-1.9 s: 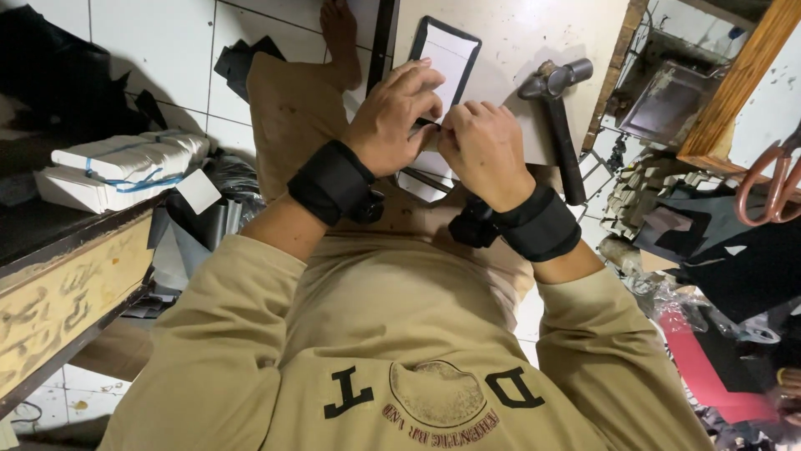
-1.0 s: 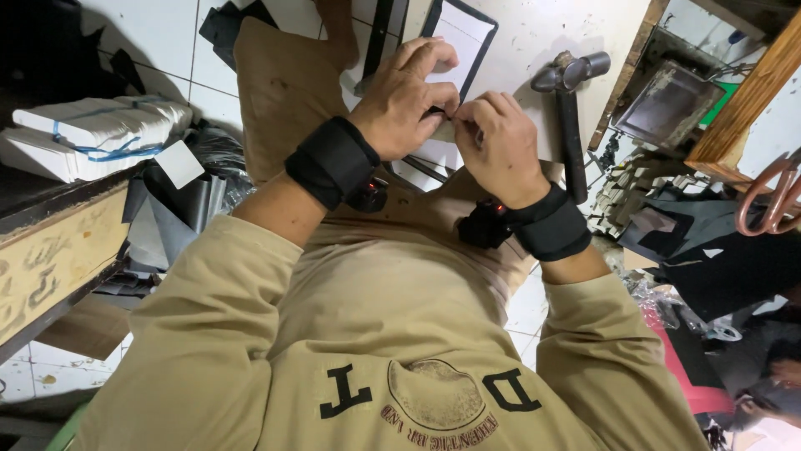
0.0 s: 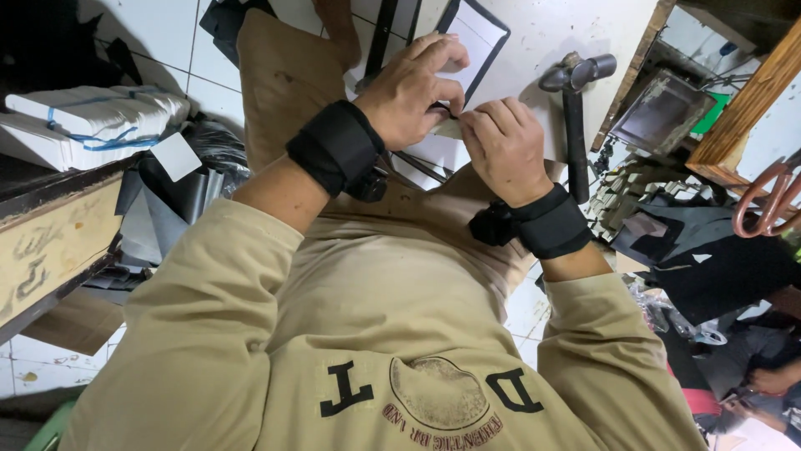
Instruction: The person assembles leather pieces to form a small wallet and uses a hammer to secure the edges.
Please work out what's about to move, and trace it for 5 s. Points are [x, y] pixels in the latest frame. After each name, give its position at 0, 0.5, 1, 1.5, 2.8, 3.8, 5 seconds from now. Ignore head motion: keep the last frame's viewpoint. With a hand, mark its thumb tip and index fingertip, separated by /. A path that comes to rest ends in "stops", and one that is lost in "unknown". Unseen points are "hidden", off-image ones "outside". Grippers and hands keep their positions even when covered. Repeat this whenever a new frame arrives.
black leather wallet piece with white backing: [463, 53] [464, 53] [466, 65] [468, 63] [460, 64] [462, 65] [451, 91]
ball-peen hammer with black handle: [574, 119] [574, 119] [574, 119] [574, 119] [574, 119] [537, 129] [569, 122]
left hand: [445, 115]/[446, 110] [439, 114]/[446, 110] [436, 109]/[438, 91] [441, 113]/[433, 95] [430, 105]/[429, 93] [429, 104]/[427, 91] [444, 84]/[444, 84]
right hand: [464, 125]/[466, 119] [465, 123]/[467, 114] [455, 129]/[458, 124] [458, 123]/[461, 118] [455, 120]/[453, 114] [520, 122]/[533, 116] [545, 119]/[561, 121]

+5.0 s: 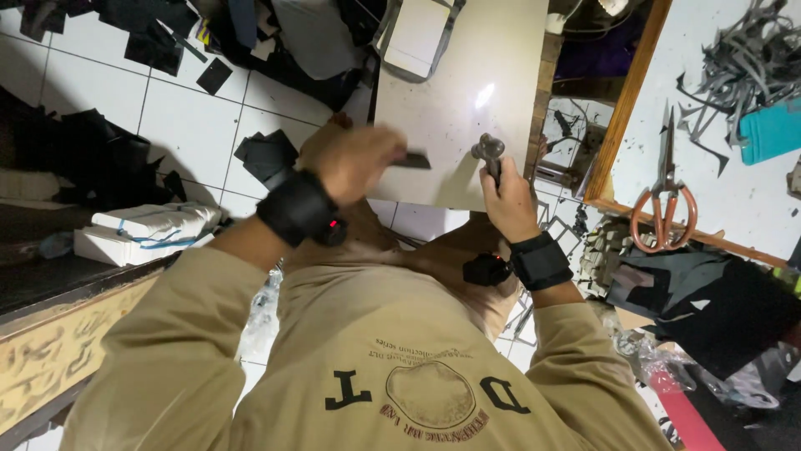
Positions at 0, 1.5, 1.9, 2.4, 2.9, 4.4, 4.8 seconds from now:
black leather wallet piece with white backing: [400, 159] [404, 140] [404, 145] [402, 135] [387, 146] [383, 143] [396, 140]
ball-peen hammer with black handle: [494, 169] [437, 117] [439, 142] [438, 162] [441, 171] [429, 174] [448, 138]
left hand: [394, 155]/[395, 155] [397, 153]/[410, 124] [399, 147]/[412, 127] [394, 149]/[408, 121] [387, 151]/[399, 122] [395, 144]/[376, 106] [385, 133]/[369, 128]
right hand: [482, 172]/[495, 172] [440, 133]/[445, 106] [447, 152]/[449, 124] [445, 172]/[444, 146] [446, 181]/[445, 158] [430, 180]/[430, 159] [452, 145]/[452, 130]

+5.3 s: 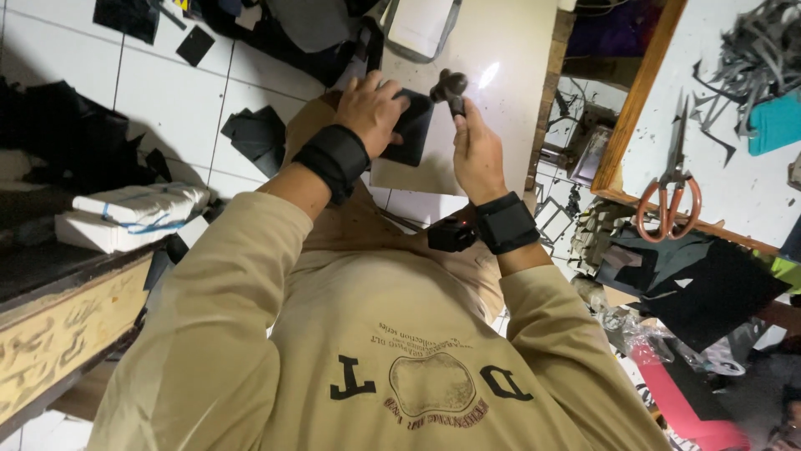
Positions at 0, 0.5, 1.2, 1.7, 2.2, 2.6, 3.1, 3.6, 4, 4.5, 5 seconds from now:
black leather wallet piece with white backing: [407, 127] [407, 125] [407, 122] [400, 130] [426, 104] [463, 129] [463, 136] [460, 134] [462, 137] [459, 139] [415, 134]
ball-peen hammer with black handle: [458, 110] [448, 150] [443, 175] [472, 151] [492, 152] [495, 129] stops
left hand: [397, 141]/[399, 109] [399, 137]/[404, 101] [401, 134]/[405, 95] [396, 141]/[398, 77] [406, 127]/[387, 87] [442, 159]/[426, 133] [439, 143]/[431, 93] [438, 141]/[430, 91] [437, 144]/[431, 96] [433, 143]/[424, 88] [394, 140]/[382, 93]
right hand: [456, 121]/[460, 99] [451, 157]/[451, 134] [446, 182]/[445, 159] [469, 163]/[474, 139] [490, 166]/[500, 144] [487, 142]/[491, 121] [484, 141]/[510, 109] [484, 139]/[511, 106] [484, 142]/[509, 110] [478, 145]/[506, 101] [447, 150]/[467, 105]

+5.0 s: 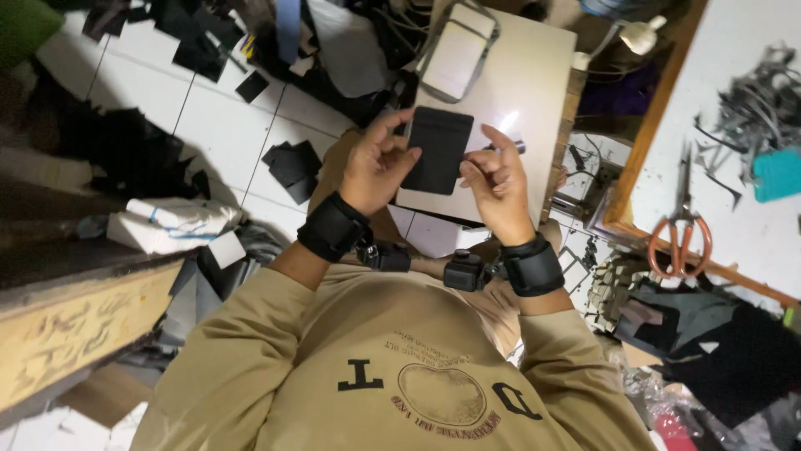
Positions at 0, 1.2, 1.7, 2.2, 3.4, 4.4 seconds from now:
ball-peen hammer with black handle: [504, 163] [509, 179] [504, 175] [505, 173] [524, 168] [524, 168]
black leather wallet piece with white backing: [457, 53] [457, 53] [464, 48] [461, 50] [460, 175] [444, 184]
left hand: [418, 155]/[410, 114] [303, 101]/[293, 109] [450, 74]/[464, 29] [447, 66]/[470, 16] [460, 149]/[453, 151] [437, 146]/[430, 148]
right hand: [465, 166]/[485, 127] [501, 189]/[521, 165] [496, 182]/[513, 166] [496, 180]/[512, 160] [466, 160]/[467, 155] [444, 161]/[448, 156]

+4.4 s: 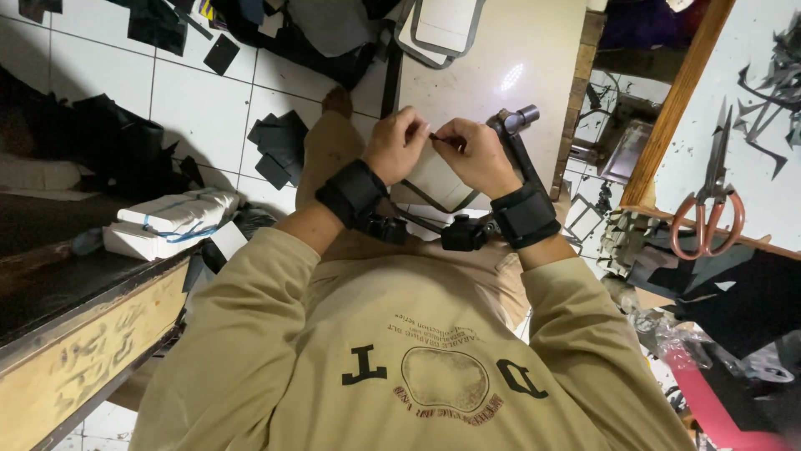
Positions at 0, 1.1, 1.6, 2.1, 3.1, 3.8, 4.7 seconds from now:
left hand: [428, 126]/[420, 128] [433, 186]/[430, 142] [431, 180]/[432, 142] [428, 182]/[435, 144] [426, 176]/[431, 147] [437, 157]/[424, 147] [440, 169]/[446, 133]
right hand: [436, 145]/[440, 138] [449, 157]/[444, 146] [461, 168]/[448, 152] [463, 170]/[453, 156] [468, 183]/[466, 171] [465, 147]/[464, 145] [456, 154]/[451, 143]

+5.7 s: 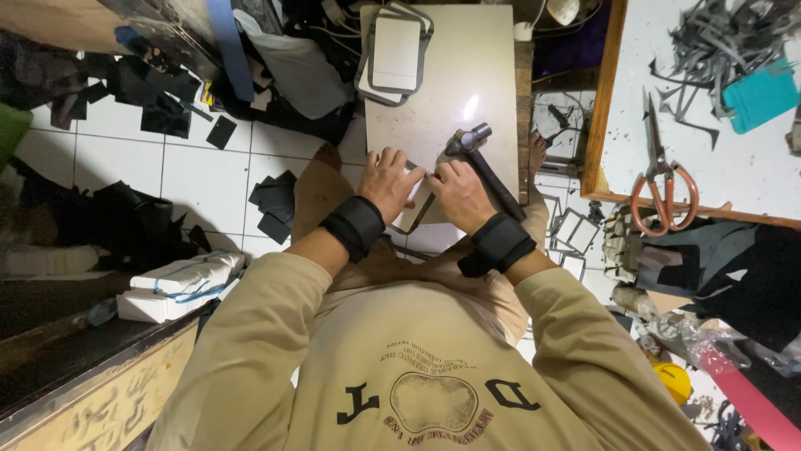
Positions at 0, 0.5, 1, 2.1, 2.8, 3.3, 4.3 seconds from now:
left hand: [411, 202]/[420, 170] [412, 190]/[410, 167] [414, 186]/[396, 170] [417, 197]/[412, 166] [414, 198]/[419, 170] [422, 207]/[426, 174] [438, 186]/[440, 183]
right hand: [439, 189]/[429, 176] [430, 193]/[434, 167] [427, 177]/[426, 172] [437, 183]/[424, 170] [445, 190]/[431, 176] [447, 190]/[443, 185] [452, 190]/[450, 186]

